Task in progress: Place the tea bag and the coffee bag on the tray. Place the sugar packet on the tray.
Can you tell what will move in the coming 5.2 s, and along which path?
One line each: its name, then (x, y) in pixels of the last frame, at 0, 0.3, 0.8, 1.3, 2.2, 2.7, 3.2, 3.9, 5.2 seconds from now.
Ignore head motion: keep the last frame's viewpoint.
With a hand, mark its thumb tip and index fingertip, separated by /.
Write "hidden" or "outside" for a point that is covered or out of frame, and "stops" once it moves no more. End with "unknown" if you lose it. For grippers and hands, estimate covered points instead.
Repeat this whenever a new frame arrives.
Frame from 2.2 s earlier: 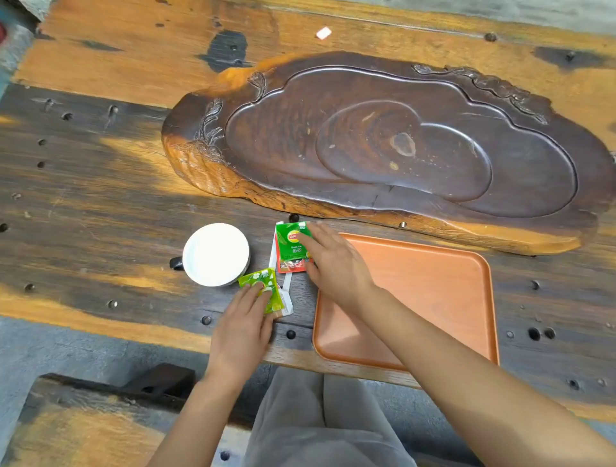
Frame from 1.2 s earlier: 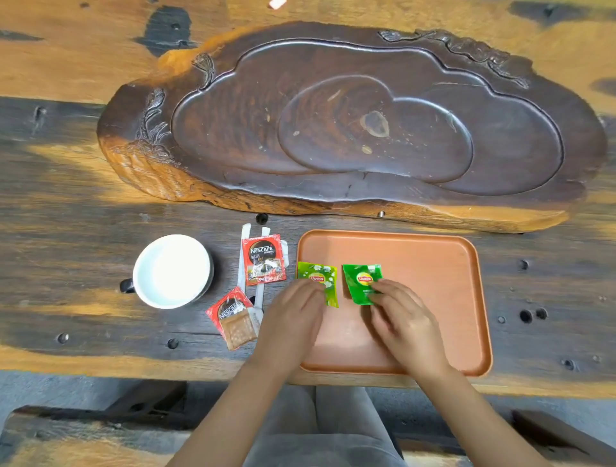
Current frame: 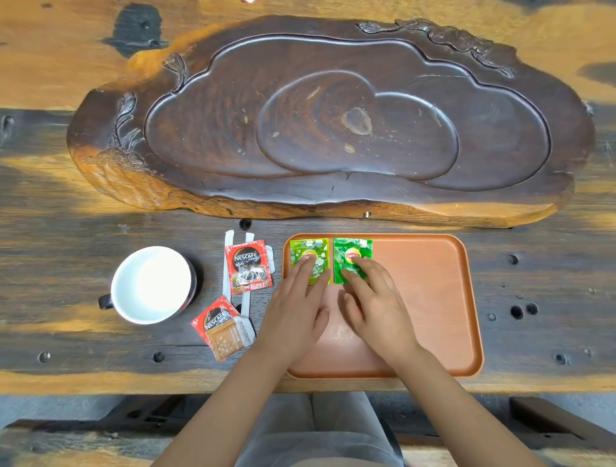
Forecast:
red Nescafe coffee bag: (216, 321) (216, 321) (213, 322) (183, 340) (313, 320) (311, 311) stops
red Nescafe coffee bag: (248, 266) (248, 266) (250, 268) (255, 277) (357, 320) (353, 311) stops
brown and white sugar packet: (230, 337) (230, 337) (230, 337) (230, 337) (230, 337) (230, 337) (230, 337) (231, 336) (316, 356)
brown and white sugar packet: (269, 259) (269, 259) (269, 259) (269, 259) (269, 259) (269, 259) (269, 259) (246, 265) (361, 362)
left hand: (326, 303)/(327, 267) (220, 327)/(226, 315) (218, 343)/(196, 322) (163, 347)/(164, 344) (320, 345)/(322, 309) (312, 344)/(321, 318) (302, 337)/(303, 307) (234, 358)/(226, 341) (324, 398)/(331, 367)
right hand: (348, 292)/(345, 276) (300, 278)/(295, 257) (267, 282)/(256, 252) (272, 267)/(256, 256) (359, 332)/(361, 306) (355, 336)/(349, 309) (341, 318)/(341, 294) (282, 281)/(271, 266) (365, 394)/(357, 364)

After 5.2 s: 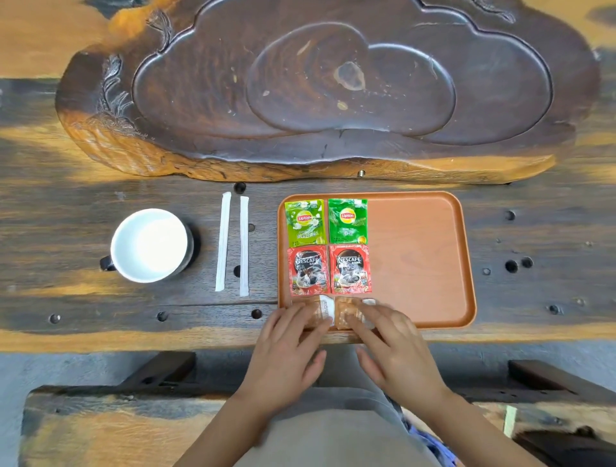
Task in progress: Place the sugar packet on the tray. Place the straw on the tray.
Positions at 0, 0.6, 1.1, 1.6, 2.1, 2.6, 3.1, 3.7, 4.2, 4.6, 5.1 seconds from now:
white paper-wrapped straw: (222, 242) (222, 242) (223, 239) (220, 249) (231, 251) (402, 247) (407, 251) (403, 258) (373, 68) stops
white paper-wrapped straw: (244, 246) (244, 246) (244, 246) (250, 242) (293, 239) (434, 252) (441, 257) (433, 259) (404, 70) stops
left hand: (321, 349)/(327, 320) (314, 351)/(323, 327) (230, 273)/(222, 254) (225, 285)/(220, 267) (228, 271)/(234, 259) (395, 266)/(407, 254) (407, 264)/(408, 248) (397, 306)/(396, 247) (394, 309)/(395, 251) (393, 276)/(392, 238) (283, 277)/(282, 270)
right hand: (360, 344)/(352, 317) (364, 343)/(358, 326) (262, 287)/(250, 268) (271, 297)/(259, 281) (303, 262)/(292, 260) (439, 273)/(428, 266) (447, 275)/(448, 258) (430, 286)/(432, 242) (427, 290)/(425, 246) (438, 265)/(435, 237) (464, 272)/(473, 237)

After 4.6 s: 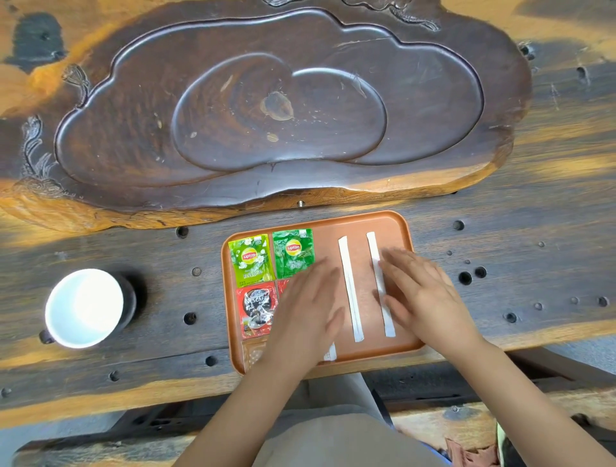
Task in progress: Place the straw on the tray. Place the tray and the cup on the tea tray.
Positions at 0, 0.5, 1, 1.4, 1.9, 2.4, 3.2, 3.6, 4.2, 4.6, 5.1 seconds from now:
black cup with white interior: (87, 308) (87, 308) (87, 308) (87, 308) (87, 308) (87, 308) (87, 308) (87, 308) (105, 307) (106, 291) (103, 141)
left hand: (339, 309)/(335, 269) (230, 322)/(231, 313) (208, 324)/(221, 312) (164, 264)/(178, 248) (149, 128)/(164, 119) (166, 125)/(177, 119) (136, 156)/(148, 148) (101, 270)/(111, 258) (59, 345)/(66, 335) (70, 328)/(71, 331) (54, 155)/(47, 157)
right hand: (382, 292)/(381, 261) (415, 293)/(422, 254) (432, 291)/(417, 263) (422, 229)/(408, 199) (380, 99)/(362, 80) (374, 98)/(359, 79) (368, 120)/(366, 103) (279, 242)/(268, 227) (252, 265)/(248, 241) (249, 276)/(241, 242) (251, 279)/(239, 241)

